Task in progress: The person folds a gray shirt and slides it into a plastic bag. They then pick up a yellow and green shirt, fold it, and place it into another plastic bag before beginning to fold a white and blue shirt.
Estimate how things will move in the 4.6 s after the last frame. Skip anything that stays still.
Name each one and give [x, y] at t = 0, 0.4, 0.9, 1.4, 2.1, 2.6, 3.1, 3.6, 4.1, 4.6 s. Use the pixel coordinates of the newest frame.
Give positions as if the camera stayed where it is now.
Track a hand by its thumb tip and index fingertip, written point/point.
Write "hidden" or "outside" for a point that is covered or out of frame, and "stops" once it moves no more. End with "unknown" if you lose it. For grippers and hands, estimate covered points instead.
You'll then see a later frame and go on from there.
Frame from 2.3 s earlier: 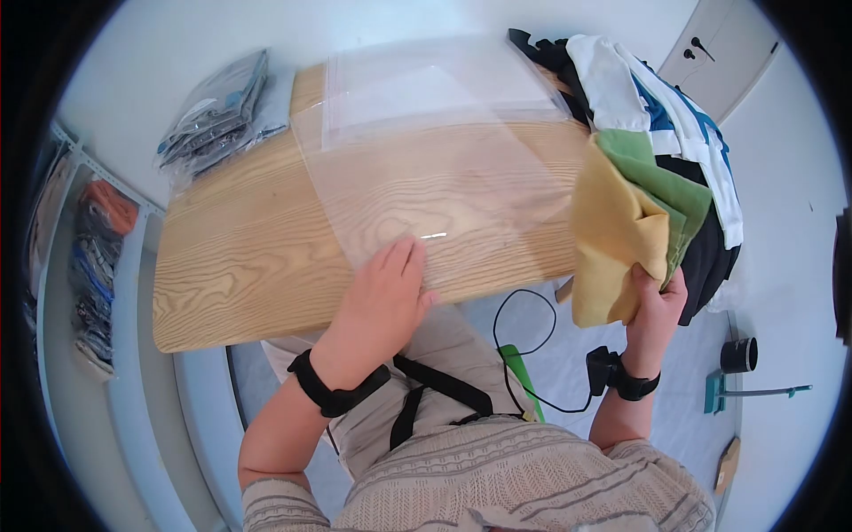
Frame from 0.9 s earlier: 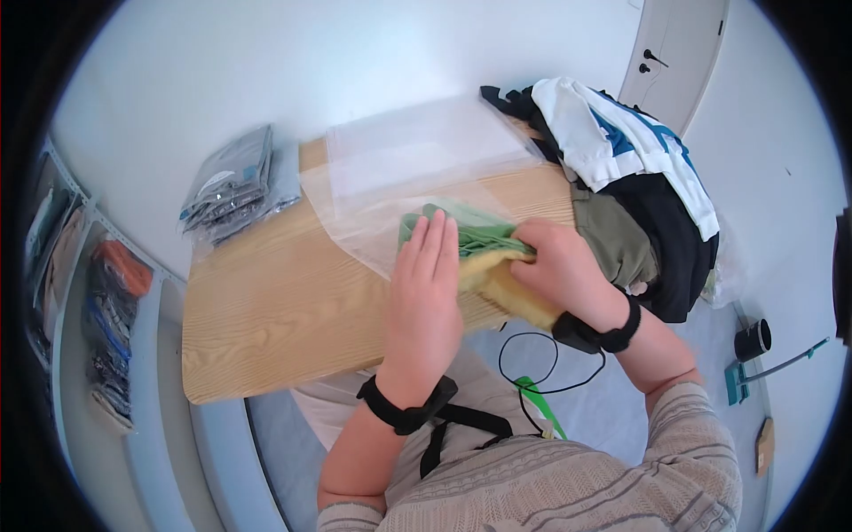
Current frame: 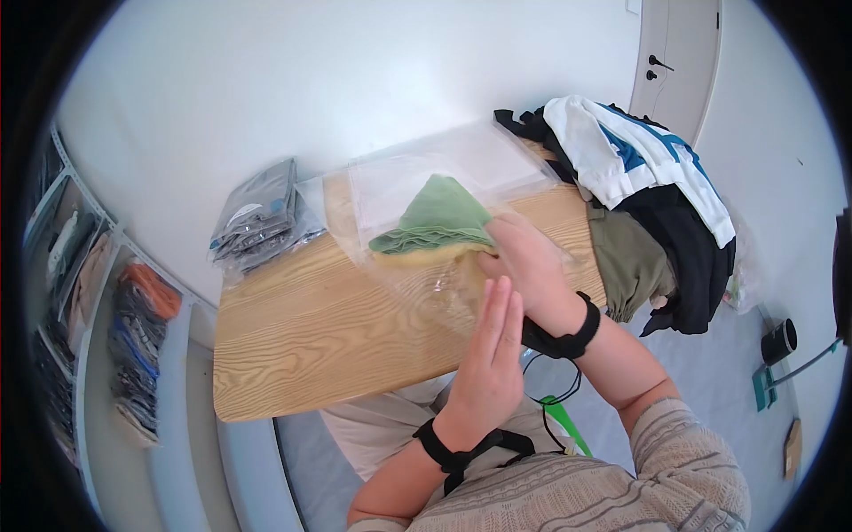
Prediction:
yellow and green shirt: [439, 233] [449, 259] [456, 280] [434, 272] [408, 255] [424, 282] [424, 281] [451, 300] [442, 299] [431, 293]
clear plastic bag: [439, 239] [432, 263] [447, 296] [437, 286] [428, 281] [426, 290] [431, 298] [433, 304] [436, 309] [427, 312]
left hand: [501, 353]/[521, 294] [454, 368]/[461, 314] [509, 430]/[524, 410] [515, 378]/[516, 354] [512, 378]/[512, 355] [512, 382]/[508, 369] [349, 320]/[336, 302] [346, 334]/[330, 309] [419, 379]/[414, 337] [467, 432]/[476, 394]
right hand: [482, 257]/[487, 240] [442, 330]/[448, 319] [505, 352]/[486, 317] [486, 327]/[454, 308] [457, 299]/[436, 276] [488, 272]/[481, 260] [482, 337]/[448, 321] [541, 291]/[515, 298] [531, 326]/[499, 299] [486, 334]/[462, 307]

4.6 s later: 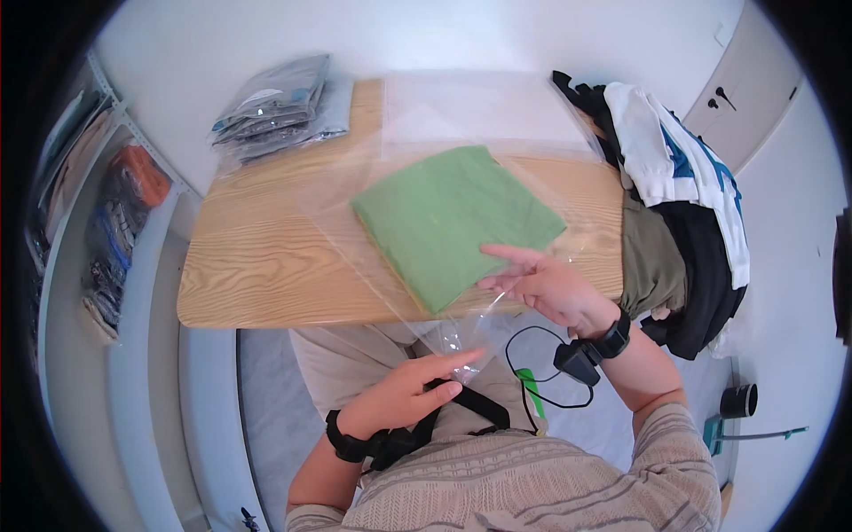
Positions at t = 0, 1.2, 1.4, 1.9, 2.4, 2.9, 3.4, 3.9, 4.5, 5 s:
yellow and green shirt: [457, 226] [342, 206] [350, 232] [360, 228] [379, 242] [397, 247] [475, 100] [459, 231] [459, 234] [454, 229]
clear plastic bag: [446, 246] [372, 254] [375, 292] [387, 290] [399, 301] [371, 172] [468, 84] [461, 260] [464, 237] [457, 232]
left hand: [457, 394]/[476, 353] [369, 419]/[385, 402] [322, 446]/[344, 431] [318, 360]/[334, 338] [311, 373]/[317, 344] [152, 199]/[186, 202] [260, 70]/[294, 83] [349, 316]/[364, 314] [357, 255]/[358, 273] [362, 252]/[353, 267]
right hand: [503, 289]/[483, 252] [422, 335]/[392, 290] [540, 396]/[500, 391] [507, 262]/[474, 240] [509, 300]/[488, 282] [598, 125]/[562, 115] [656, 82]/[623, 87] [568, 290]/[556, 289] [560, 260]/[562, 254] [482, 287]/[480, 250]

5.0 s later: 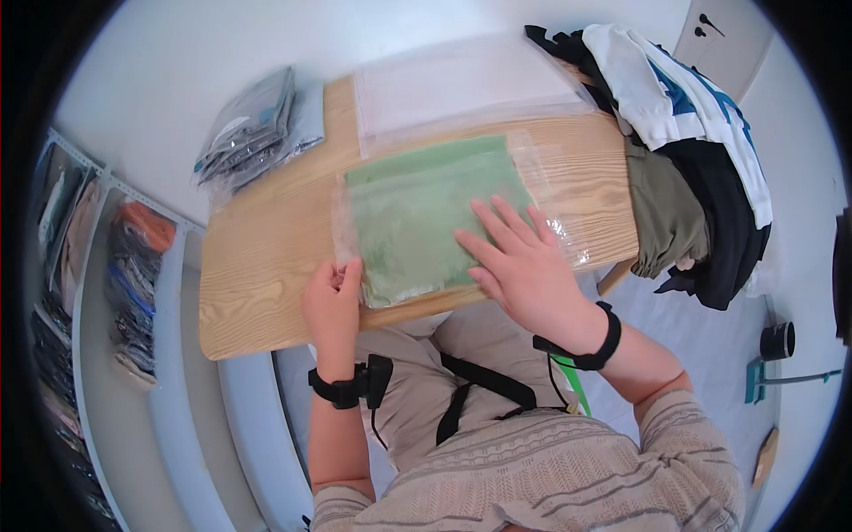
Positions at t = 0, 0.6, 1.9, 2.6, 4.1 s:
yellow and green shirt: [439, 217] [436, 217] [441, 205] [444, 205] [435, 199]
clear plastic bag: [443, 219] [440, 219] [443, 206] [447, 206] [439, 199]
left hand: [353, 260]/[349, 275] [435, 245]/[432, 186] [434, 239]/[431, 194] [441, 216]/[445, 165] [391, 269]/[395, 221]
right hand: [478, 274]/[468, 236] [480, 250]/[457, 214] [480, 246]/[458, 210] [489, 190]/[457, 161] [516, 250]/[488, 205]

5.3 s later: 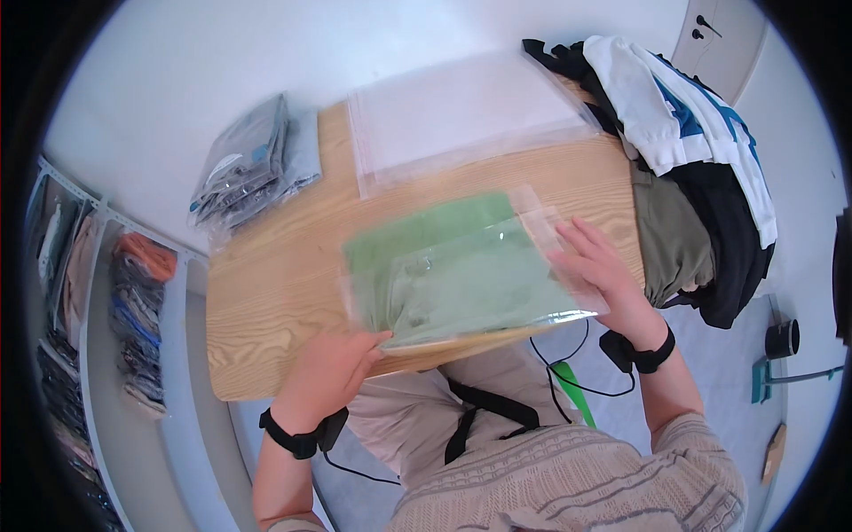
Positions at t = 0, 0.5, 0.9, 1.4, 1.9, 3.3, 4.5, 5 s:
yellow and green shirt: [455, 270] [459, 307] [482, 320] [451, 267] [453, 268] [236, 149] stops
clear plastic bag: [466, 271] [465, 309] [485, 315] [455, 266] [453, 268] [236, 150] stops
left hand: [374, 360]/[383, 335] [365, 398]/[365, 345] [332, 353]/[339, 340] [343, 287]/[352, 287] [377, 281]/[388, 271] [214, 170]/[219, 165] [293, 205]/[303, 203] [291, 205]/[300, 203]
right hand: [568, 287]/[554, 249] [553, 301]/[538, 286] [625, 256]/[605, 262] [557, 251]/[556, 210] [553, 263]/[555, 218] [553, 268]/[555, 234] [647, 98]/[645, 91] [642, 83]/[654, 83]

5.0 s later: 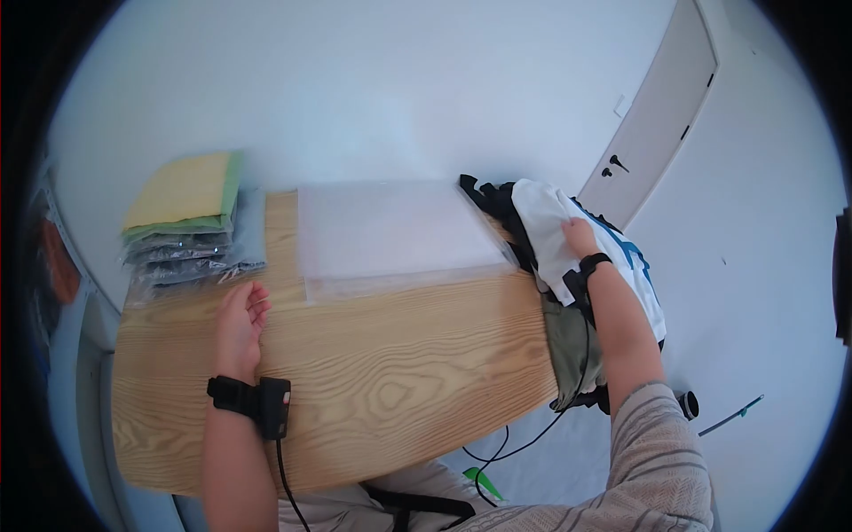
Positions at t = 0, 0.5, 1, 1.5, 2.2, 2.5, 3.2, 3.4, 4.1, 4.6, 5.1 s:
white and blue shirt: [579, 243] [618, 163] [352, 395] [345, 378] [409, 381] [413, 380] [483, 369] [451, 361] [451, 362] [417, 362] [405, 365]
left hand: [247, 283]/[256, 285] [254, 278]/[265, 280] [251, 282]/[313, 283] [224, 262]/[281, 262] [264, 281]/[275, 272] [309, 317]/[311, 284] [364, 356]/[377, 346] [293, 107]/[305, 108] [313, 363]/[306, 345] [272, 466]/[278, 482] [303, 476]/[304, 482]
right hand: [559, 226]/[567, 225] [675, 63]/[651, 55] [442, 210]/[383, 215] [401, 318]/[403, 310] [558, 308]/[549, 306] [548, 333]/[544, 325] [566, 341]/[564, 317] [564, 341]/[562, 319] [561, 339]/[559, 320] [554, 338]/[553, 319] [547, 347]/[553, 320]

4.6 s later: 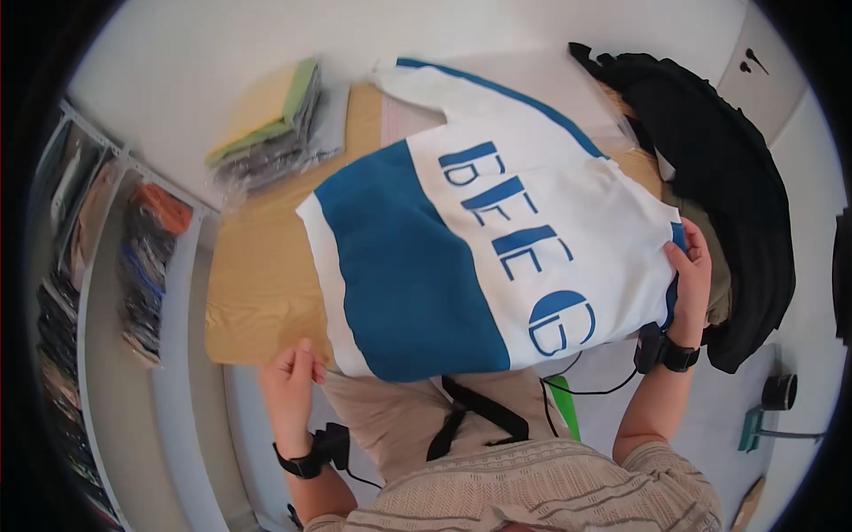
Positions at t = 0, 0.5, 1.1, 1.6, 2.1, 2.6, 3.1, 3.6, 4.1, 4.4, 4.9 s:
white and blue shirt: [479, 246] [473, 248] [465, 252] [464, 246] [463, 251] [461, 239] [468, 233] [460, 241] [464, 250] [464, 250] [474, 261]
left hand: [308, 344]/[315, 360] [349, 357]/[354, 362] [316, 362]/[329, 362] [317, 359]/[332, 367] [311, 364]/[326, 380] [258, 239]/[260, 232] [316, 170]/[309, 164] [314, 291]/[318, 262] [326, 367]/[312, 350] [305, 373]/[304, 363] [330, 377]/[330, 360]
right hand: [666, 246]/[669, 221] [654, 256]/[667, 221] [653, 269]/[663, 232] [535, 115]/[544, 115] [562, 98]/[569, 97] [581, 204]/[569, 164] [607, 264]/[601, 228] [605, 263]/[600, 226] [626, 265]/[626, 235] [649, 317]/[654, 313] [617, 334]/[610, 328]

